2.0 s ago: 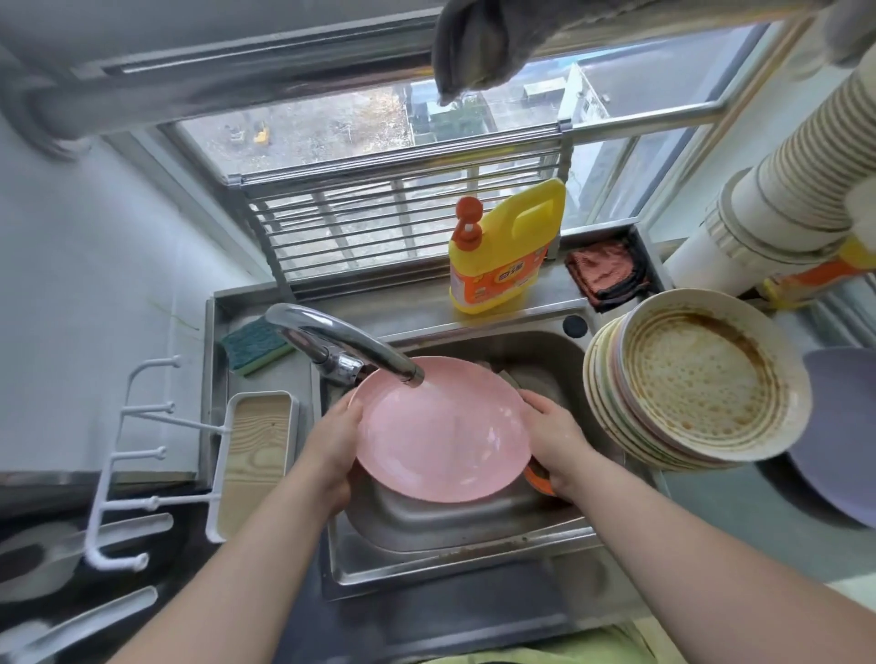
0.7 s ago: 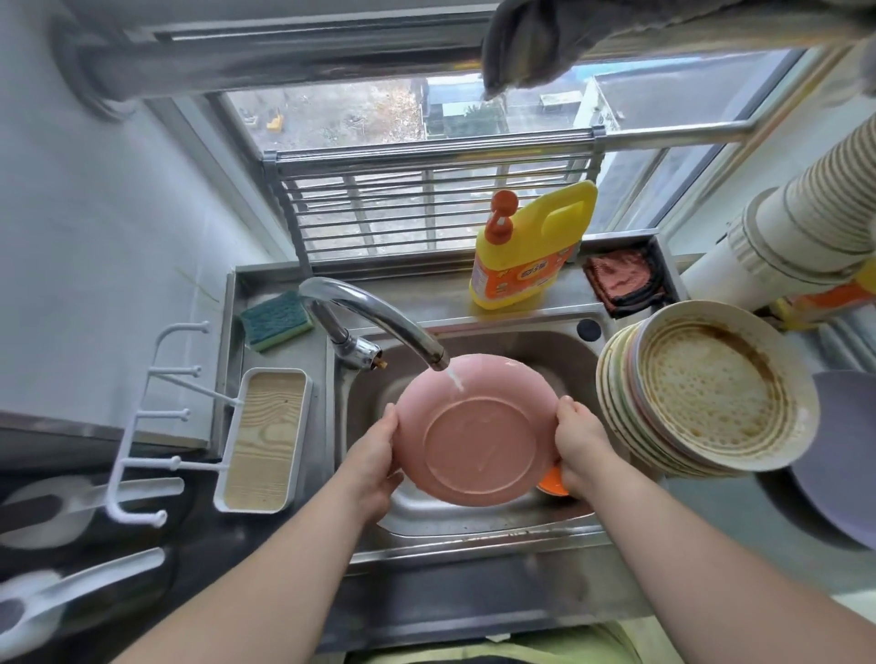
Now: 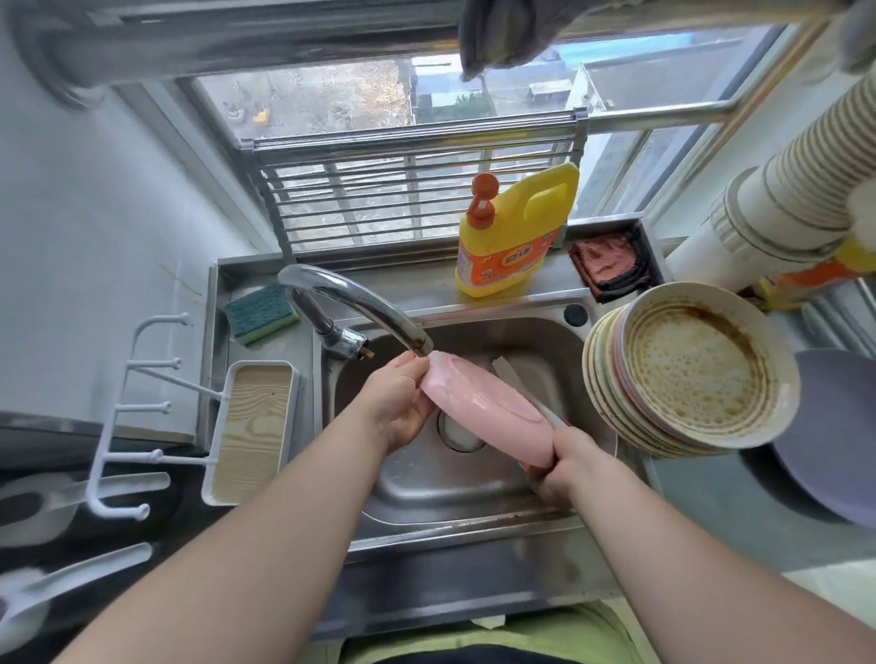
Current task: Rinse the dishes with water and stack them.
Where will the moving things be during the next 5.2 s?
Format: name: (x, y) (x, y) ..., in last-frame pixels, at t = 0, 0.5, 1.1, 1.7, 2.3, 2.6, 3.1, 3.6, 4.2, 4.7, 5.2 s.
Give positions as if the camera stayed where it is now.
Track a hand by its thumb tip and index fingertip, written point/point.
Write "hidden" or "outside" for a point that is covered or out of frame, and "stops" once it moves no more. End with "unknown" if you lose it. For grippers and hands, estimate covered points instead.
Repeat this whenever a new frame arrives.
pink plate: (489, 408) (433, 389) (440, 413) (481, 381) (411, 412) (398, 405) (461, 407) (527, 384) (557, 367) (518, 397) (472, 440)
left hand: (434, 363)/(441, 358) (366, 393)/(384, 400) (376, 431)/(408, 442) (394, 376)/(418, 388) (340, 370)/(358, 377) (325, 395)/(347, 400) (386, 448)/(407, 403) (435, 337)/(471, 359) (462, 355)/(482, 372) (413, 358)/(451, 372) (402, 462)/(418, 464)
right hand: (522, 407)/(523, 418) (504, 352)/(488, 359) (477, 355)/(471, 377) (575, 384)/(552, 379) (498, 405)/(464, 425) (497, 367)/(458, 397) (535, 392)/(519, 379) (598, 349)/(592, 305) (654, 329)/(642, 290) (626, 373)/(601, 364) (547, 415)/(535, 439)

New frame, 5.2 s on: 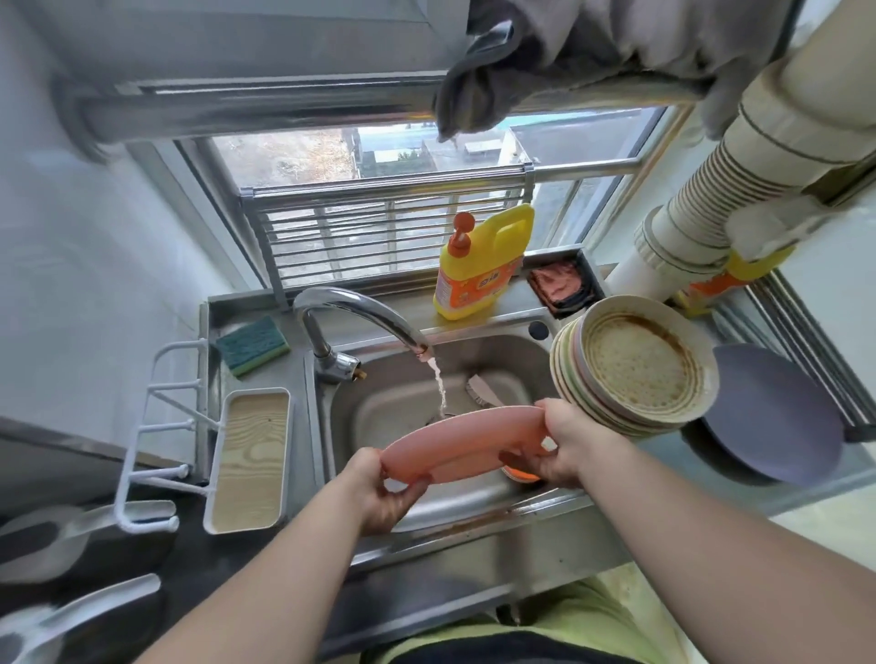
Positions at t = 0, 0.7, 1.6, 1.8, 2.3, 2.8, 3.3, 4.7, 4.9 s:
pink plate: (464, 444) (691, 394) (758, 408) stops
cream plate: (646, 360) (646, 360) (646, 360) (646, 360) (662, 359) (673, 359) (592, 347) (459, 397) (468, 405)
left hand: (403, 469)/(416, 473) (614, 399)/(608, 401) (709, 409)/(687, 390) (717, 420)/(690, 386) (610, 356)/(600, 341) (611, 382)/(608, 357) (525, 359)/(538, 361) (408, 432)/(426, 435) (409, 446)/(432, 449)
right hand: (529, 410)/(520, 432) (803, 350)/(762, 345) (854, 413)/(838, 394) (851, 416)/(839, 383) (720, 353)/(712, 351) (734, 375)/(735, 359) (671, 349)/(663, 325) (513, 364)/(501, 345) (509, 359)/(505, 355)

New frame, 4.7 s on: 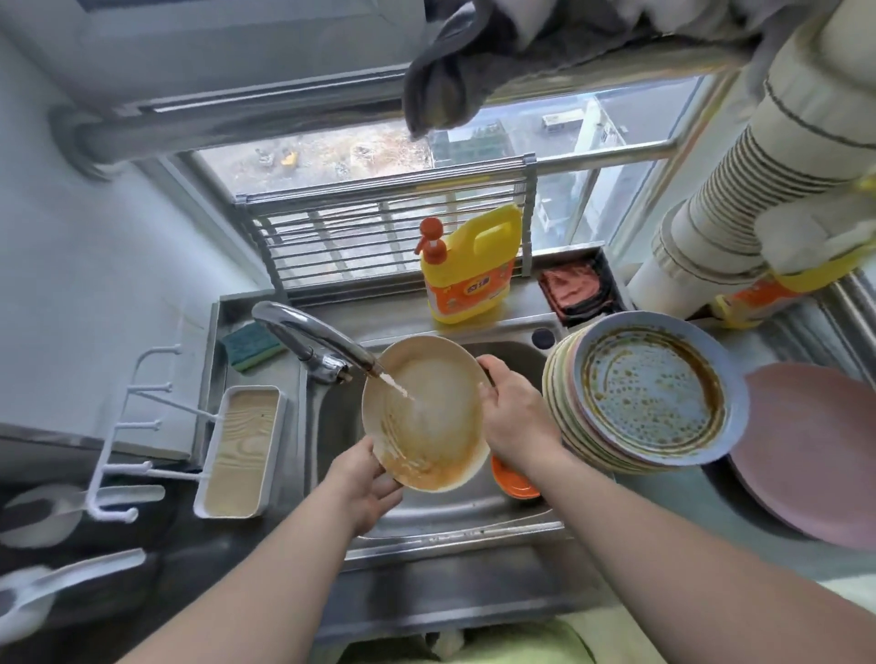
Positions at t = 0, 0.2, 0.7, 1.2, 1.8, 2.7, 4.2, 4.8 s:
cream plate: (427, 412) (439, 420) (422, 455) (402, 425) (448, 404) (412, 449) (363, 391) (355, 420)
left hand: (378, 441)/(398, 446) (383, 455)/(405, 460) (360, 439)/(375, 444) (352, 484)/(356, 432) (386, 418)/(425, 429) (353, 417)/(369, 427) (294, 359)/(306, 356) (286, 374)/(306, 385)
right hand: (483, 382)/(476, 359) (479, 376)/(480, 370) (496, 462)/(480, 476) (468, 376)/(467, 396) (482, 340)/(478, 338) (484, 460)/(472, 464) (418, 377)/(419, 374) (413, 434)/(400, 436)

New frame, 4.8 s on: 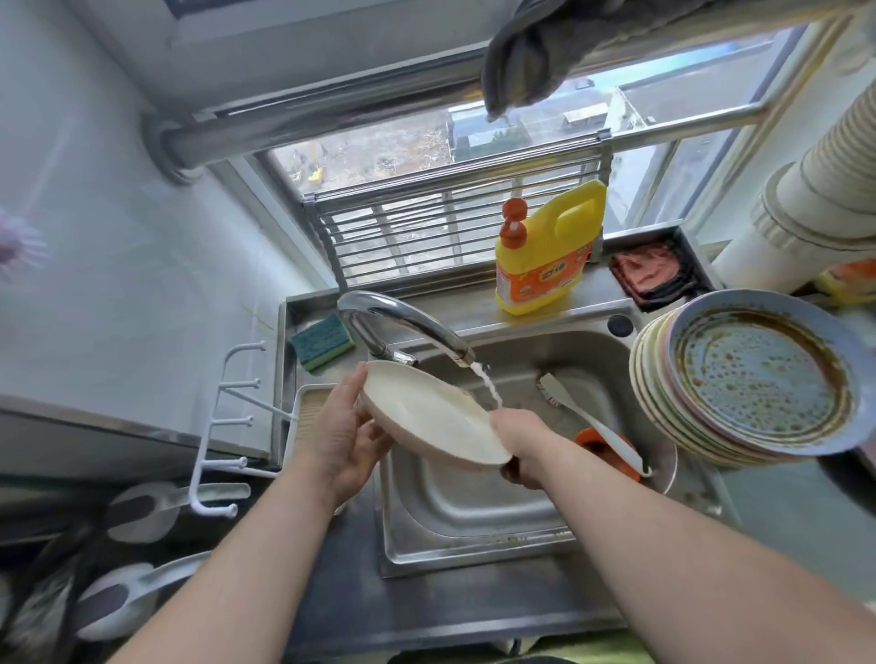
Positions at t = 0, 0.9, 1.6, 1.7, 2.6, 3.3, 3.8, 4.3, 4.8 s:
cream plate: (434, 415) (526, 409) (522, 408) (512, 413) (461, 390) (546, 384) (510, 408) (488, 405) (522, 406)
left hand: (370, 367)/(388, 378) (465, 410)/(510, 423) (442, 371)/(472, 390) (430, 376)/(460, 391) (385, 388)/(400, 382) (465, 390)/(509, 406) (426, 379)/(466, 399) (407, 398)/(431, 393) (486, 429)/(511, 436)
right hand: (492, 428)/(478, 431) (568, 332)/(554, 345) (598, 372)/(579, 370) (586, 381)/(571, 380) (530, 353)/(517, 351) (608, 312)/(590, 313) (576, 385)/(568, 391) (538, 379)/(545, 367) (583, 335)/(578, 362)

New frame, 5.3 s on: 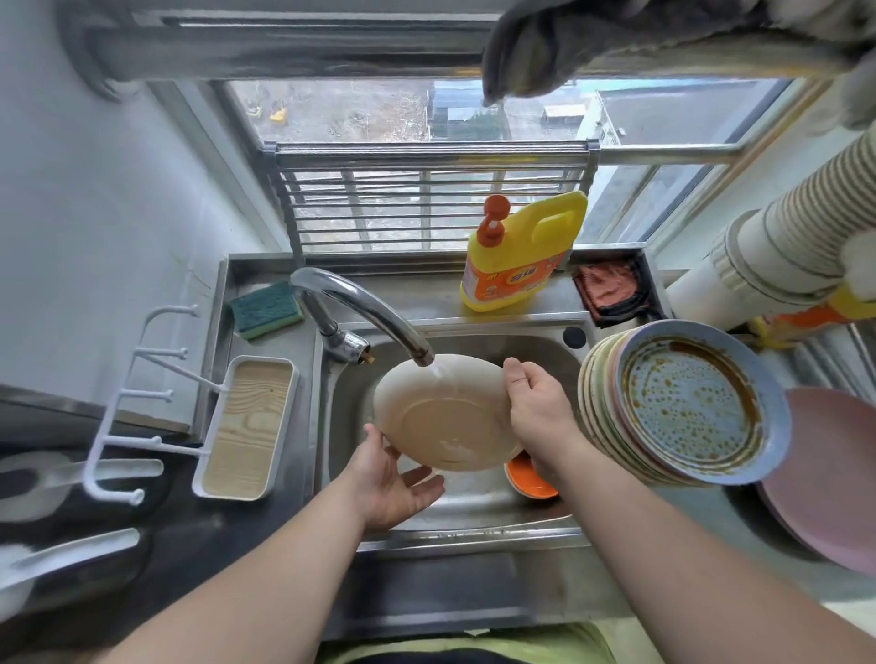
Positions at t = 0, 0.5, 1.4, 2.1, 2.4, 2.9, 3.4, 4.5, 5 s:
cream plate: (449, 412) (437, 401) (468, 403) (415, 418) (448, 423) (470, 428) (434, 416) (475, 433) (427, 422)
left hand: (375, 415)/(421, 434) (360, 410)/(395, 424) (415, 362)/(429, 372) (392, 448)/(403, 452) (396, 412)/(416, 422) (409, 405)/(428, 405) (374, 443)/(384, 374) (396, 380)/(426, 412) (347, 386)/(370, 402)
right hand: (510, 357)/(497, 390) (507, 370)/(491, 382) (516, 400)/(505, 408) (441, 362)/(440, 382) (486, 427)/(488, 433) (538, 453)/(528, 439) (497, 396)/(486, 399) (556, 415)/(536, 424) (513, 391)/(494, 403)

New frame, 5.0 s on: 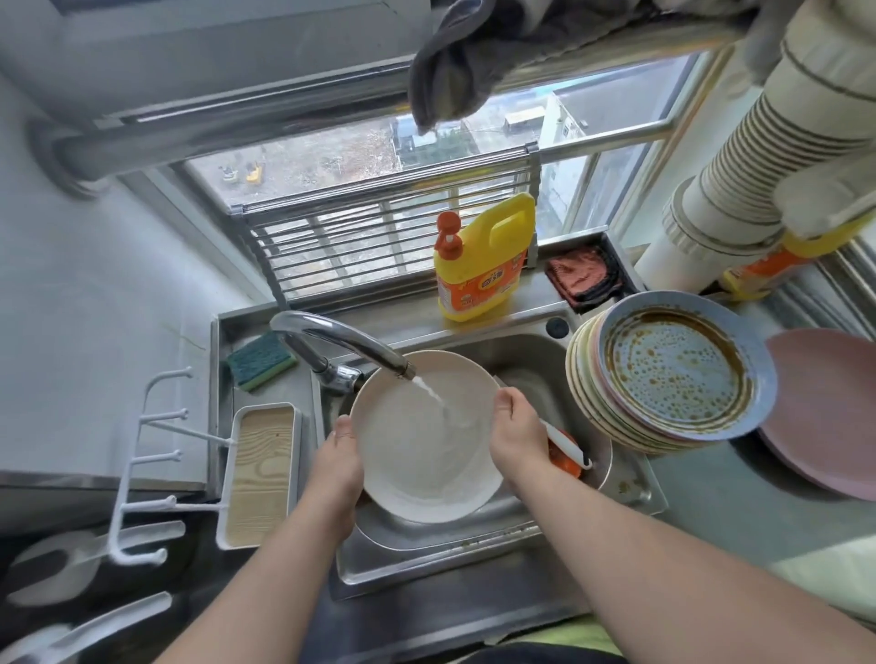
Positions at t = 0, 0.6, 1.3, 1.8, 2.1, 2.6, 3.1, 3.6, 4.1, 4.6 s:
cream plate: (427, 435) (505, 455) (510, 450) (508, 433) (528, 431) (738, 375) outside (846, 413) stops
light blue plate: (686, 366) (686, 366) (686, 366) (686, 366) (686, 366) (686, 366) (686, 366) (686, 366) (735, 363) (704, 342)
left hand: (345, 416)/(371, 427) (422, 446)/(452, 462) (479, 495)/(492, 490) (484, 476)/(494, 477) (477, 452)/(494, 449) (667, 356)/(675, 365) (818, 422)/(789, 356) (815, 435)/(781, 403) (599, 360)/(592, 349) (560, 348)/(565, 346)
right hand: (503, 390)/(488, 405) (556, 392)/(549, 390) (519, 376)/(524, 400) (511, 362)/(517, 359) (581, 369)/(565, 378) outside/(859, 373) outside outside (760, 369)/(755, 359) (776, 354)/(769, 335)

